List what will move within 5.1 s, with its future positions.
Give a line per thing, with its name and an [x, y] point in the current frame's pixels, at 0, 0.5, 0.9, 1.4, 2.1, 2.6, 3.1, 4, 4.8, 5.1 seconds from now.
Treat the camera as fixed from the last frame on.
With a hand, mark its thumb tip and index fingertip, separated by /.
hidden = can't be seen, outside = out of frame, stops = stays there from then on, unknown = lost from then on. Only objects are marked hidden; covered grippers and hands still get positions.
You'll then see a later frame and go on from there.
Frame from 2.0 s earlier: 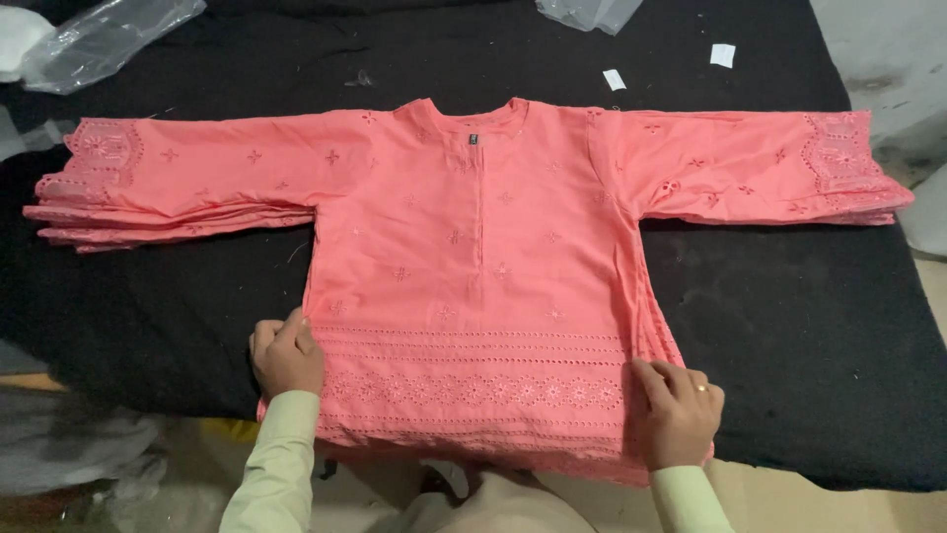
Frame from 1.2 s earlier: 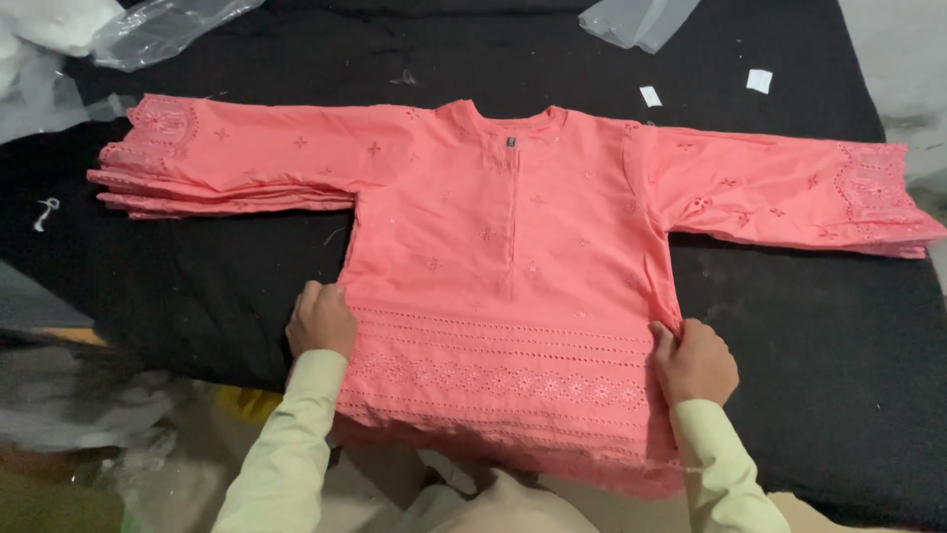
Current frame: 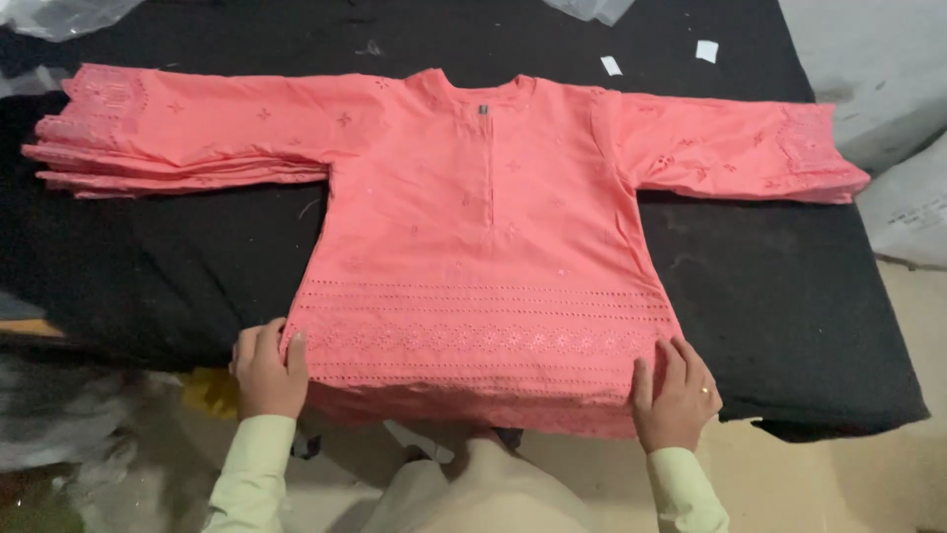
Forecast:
stack of pink embroidered tunics: [487, 252] [488, 255] [492, 266] [492, 262] [490, 260] [494, 340] [498, 341] [501, 372] [508, 367] [494, 298]
left hand: [300, 335]/[284, 322] [327, 312]/[288, 317] [314, 322]/[293, 314] [319, 339]/[269, 368] [347, 426]/[347, 412] [363, 474]/[347, 445] outside/[366, 511] outside [207, 446]/[211, 458] [222, 333]/[253, 315]
right hand: [640, 361]/[660, 340] [652, 362]/[692, 339] [649, 351]/[682, 343] [644, 405]/[666, 399] [621, 445]/[635, 425] [598, 486]/[607, 453] outside/[614, 525] outside [760, 496]/[741, 492] [737, 350]/[730, 337]

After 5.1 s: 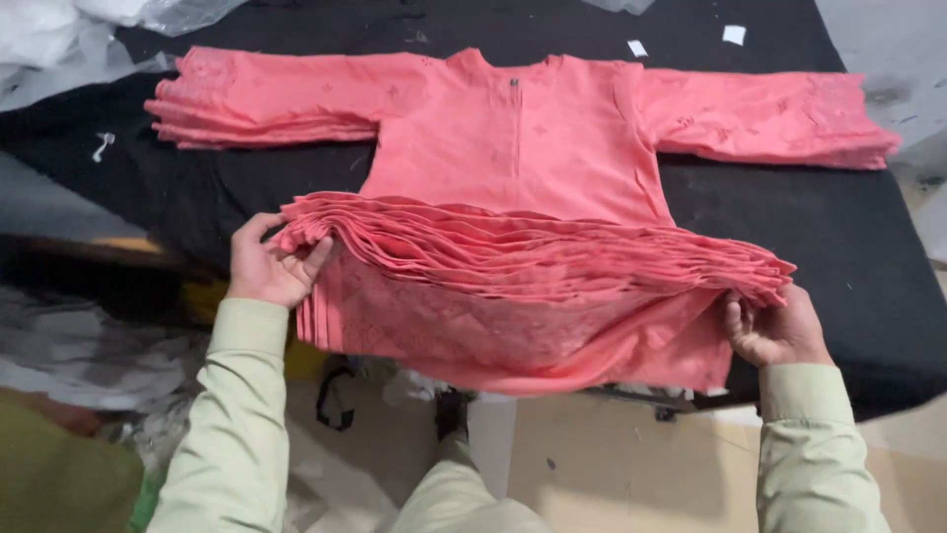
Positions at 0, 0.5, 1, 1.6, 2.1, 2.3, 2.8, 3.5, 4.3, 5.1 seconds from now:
left hand: [285, 221]/[309, 214] [361, 191]/[337, 183] [427, 225]/[412, 199] [488, 218]/[458, 191] [433, 210]/[410, 179] [434, 214]/[414, 190] [474, 183]/[472, 193] [423, 100]/[427, 108] [458, 151]/[459, 163] [450, 194]/[441, 193]
right hand: [754, 281]/[746, 268] [702, 246]/[724, 238] [686, 255]/[687, 236] [571, 251]/[576, 216] [588, 232]/[593, 199] stops

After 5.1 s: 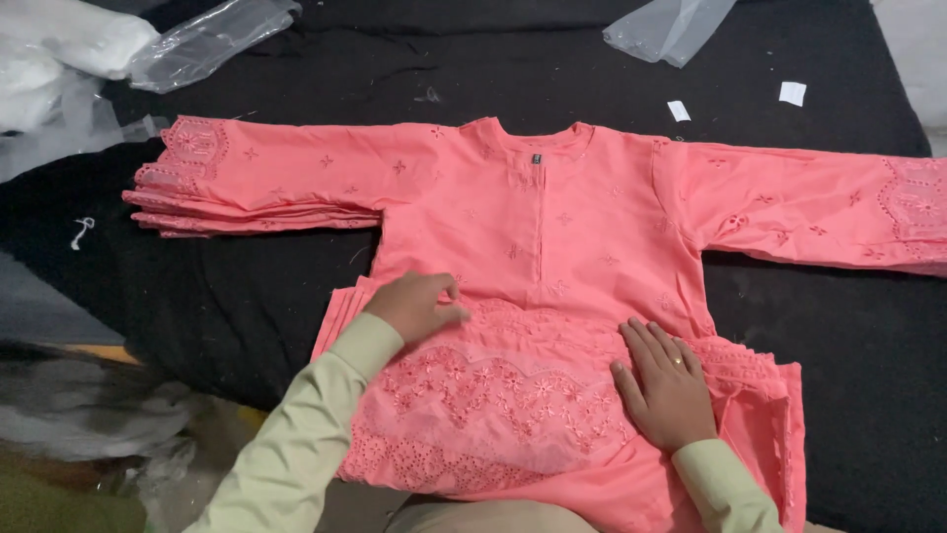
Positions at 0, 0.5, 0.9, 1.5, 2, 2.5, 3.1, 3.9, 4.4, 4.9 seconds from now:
left hand: [456, 312]/[445, 306] [432, 291]/[427, 300] [480, 283]/[485, 290] [388, 226]/[385, 223] [527, 382]/[515, 324] [523, 363]/[515, 313] [461, 336]/[453, 301] [486, 379]/[489, 381] [446, 350]/[437, 320] [486, 350]/[455, 300]
right hand: [617, 368]/[623, 328] [615, 367]/[621, 329] [612, 365]/[620, 329] [615, 365]/[622, 329] [551, 380]/[567, 336] [552, 357]/[573, 316] [614, 357]/[631, 320] [523, 385]/[529, 380] [568, 374]/[581, 373] [514, 352]/[541, 313]

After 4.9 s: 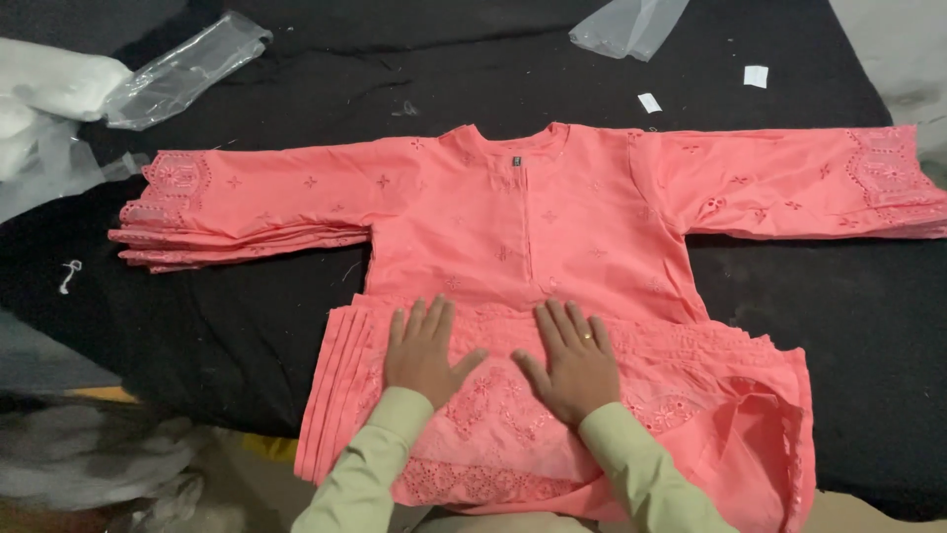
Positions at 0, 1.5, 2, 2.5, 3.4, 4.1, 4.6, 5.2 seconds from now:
left hand: [487, 355]/[451, 308] [465, 363]/[464, 302] [486, 381]/[495, 372] [476, 372]/[501, 350] [494, 372]/[508, 361] [507, 366]/[534, 341] [514, 408]/[535, 389] [526, 396]/[530, 361]
right hand: [515, 354]/[538, 313] [541, 375]/[549, 329] [548, 377]/[559, 377] [544, 391]/[551, 383] [550, 392]/[560, 373] [545, 399]/[553, 379] [552, 359]/[558, 331] [545, 389]/[553, 386]

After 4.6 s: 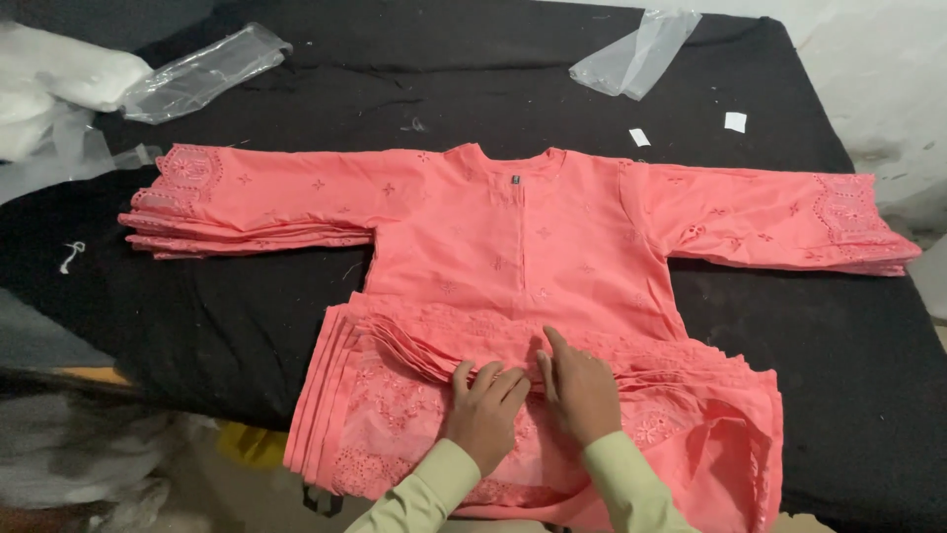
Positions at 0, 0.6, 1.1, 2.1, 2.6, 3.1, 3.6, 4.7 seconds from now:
left hand: [503, 403]/[524, 386] [515, 393]/[520, 359] [512, 395]/[518, 382] [522, 380]/[482, 325] [505, 411]/[504, 373] [526, 377]/[507, 381] [527, 376]/[506, 376] [522, 378]/[499, 396]
right hand: [542, 360]/[548, 334] [534, 386]/[541, 383] [525, 364]/[538, 374] [520, 348]/[516, 334] [515, 392]/[514, 383] [553, 344]/[553, 338] [546, 361]/[552, 361] [558, 343]/[558, 340]

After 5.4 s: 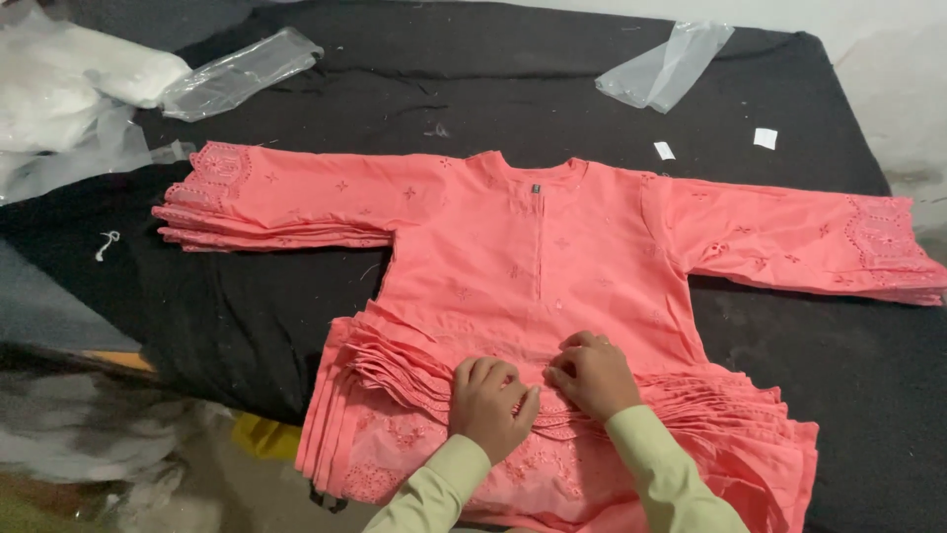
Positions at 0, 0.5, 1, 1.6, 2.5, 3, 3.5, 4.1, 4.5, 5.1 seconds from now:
stack of pink embroidered tunics: [536, 324] [537, 325] [538, 325] [542, 330] [534, 322] [539, 317] [537, 309] [540, 306] [541, 308] [578, 293]
left hand: [534, 387]/[521, 398] [531, 406]/[531, 369] [534, 366]/[512, 398] [474, 415]/[446, 379] [419, 312]/[370, 295] [421, 223]/[399, 249] [421, 235]/[373, 251] [406, 224]/[375, 239] [673, 269]/[673, 233] [729, 273]/[705, 238]
right hand: [545, 371]/[551, 372] [555, 433]/[558, 423] [570, 385]/[581, 398] [600, 457]/[631, 483] [621, 344]/[633, 317] [614, 265]/[629, 243] [671, 284]/[707, 289] [671, 262]/[700, 294] [669, 253]/[667, 232] [927, 275]/[931, 271]

